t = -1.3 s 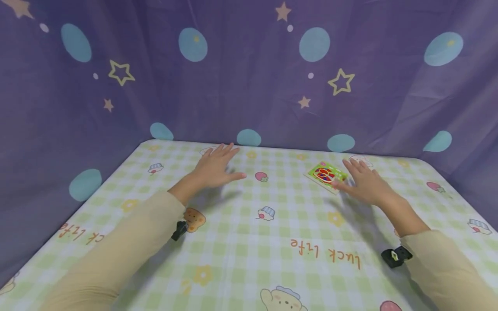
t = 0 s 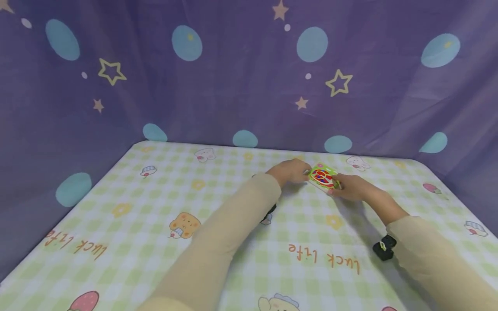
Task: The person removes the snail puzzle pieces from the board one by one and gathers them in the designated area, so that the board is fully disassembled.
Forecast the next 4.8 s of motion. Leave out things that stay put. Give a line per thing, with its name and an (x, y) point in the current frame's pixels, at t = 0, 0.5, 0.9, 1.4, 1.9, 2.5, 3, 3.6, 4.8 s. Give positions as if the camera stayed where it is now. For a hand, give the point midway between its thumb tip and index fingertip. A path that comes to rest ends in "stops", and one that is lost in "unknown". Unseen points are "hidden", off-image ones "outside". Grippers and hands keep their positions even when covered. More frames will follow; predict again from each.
wooden snail puzzle board: (323, 178) (323, 178) (324, 180) (321, 183) (313, 187) (293, 194) (277, 198) (267, 204) (263, 223)
green puzzle piece with pink flower: (320, 167) (319, 167) (319, 169) hidden hidden hidden hidden hidden (250, 208)
left hand: (305, 174) (305, 177) (305, 178) (305, 181) (298, 184) (280, 192) (263, 199) (253, 206) (247, 227)
right hand: (324, 184) (323, 184) (323, 185) (320, 190) (314, 193) (296, 199) (281, 203) (272, 209) (269, 228)

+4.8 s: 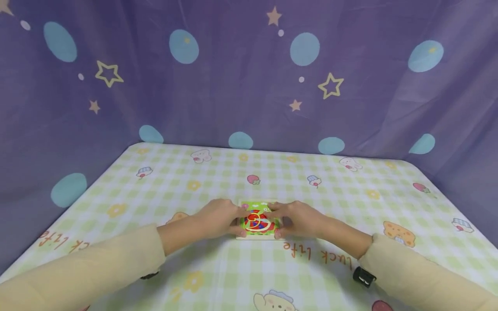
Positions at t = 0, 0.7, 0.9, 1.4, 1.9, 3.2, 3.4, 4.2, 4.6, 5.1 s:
left hand: (243, 225) (242, 226) (243, 225) (242, 226) (242, 225) (241, 209) (241, 209) (241, 210) (243, 208) (244, 206)

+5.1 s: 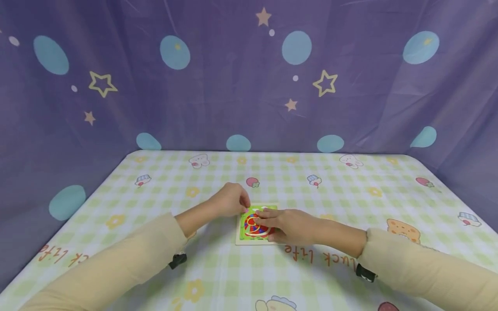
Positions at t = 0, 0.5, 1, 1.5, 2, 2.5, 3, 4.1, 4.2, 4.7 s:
green puzzle piece with pink flower: (246, 212) (246, 212) (246, 212) (246, 212) (246, 212) (247, 210) (246, 209) (245, 207) (244, 207) (230, 206)
left hand: (242, 210) (242, 209) (241, 208) (242, 207) (243, 207) (242, 206) (242, 204) (239, 202) (238, 201) (225, 200)

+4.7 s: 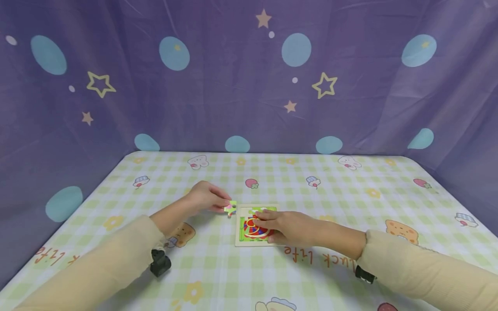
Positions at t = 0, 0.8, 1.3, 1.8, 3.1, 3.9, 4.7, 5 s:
green puzzle piece with pink flower: (230, 207) (196, 209) (190, 208) (189, 209) (183, 209) stops
left hand: (224, 202) (192, 204) (185, 203) (186, 204) (178, 206) (179, 206) (210, 198) (234, 204)

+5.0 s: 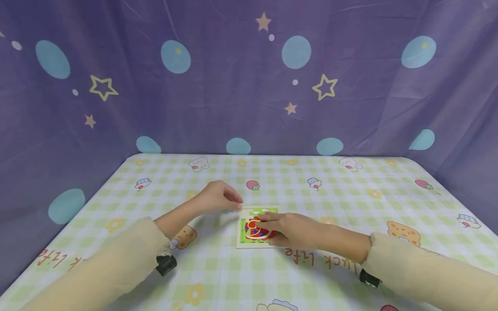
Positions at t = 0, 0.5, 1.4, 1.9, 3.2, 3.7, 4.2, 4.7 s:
green puzzle piece with red tips: (258, 213) (258, 213) (259, 212) (259, 212) (238, 206) (220, 211) (208, 211) (206, 212)
left hand: (235, 205) (248, 210) (249, 209) (251, 208) (228, 201) (211, 205) (200, 207) (197, 209)

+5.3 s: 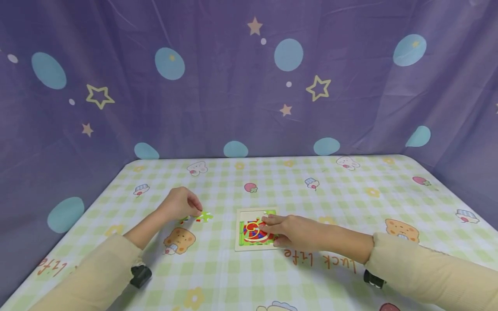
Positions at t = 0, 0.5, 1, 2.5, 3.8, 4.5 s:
left hand: (195, 213) (200, 212) (200, 215) (252, 215) (261, 216) (262, 211)

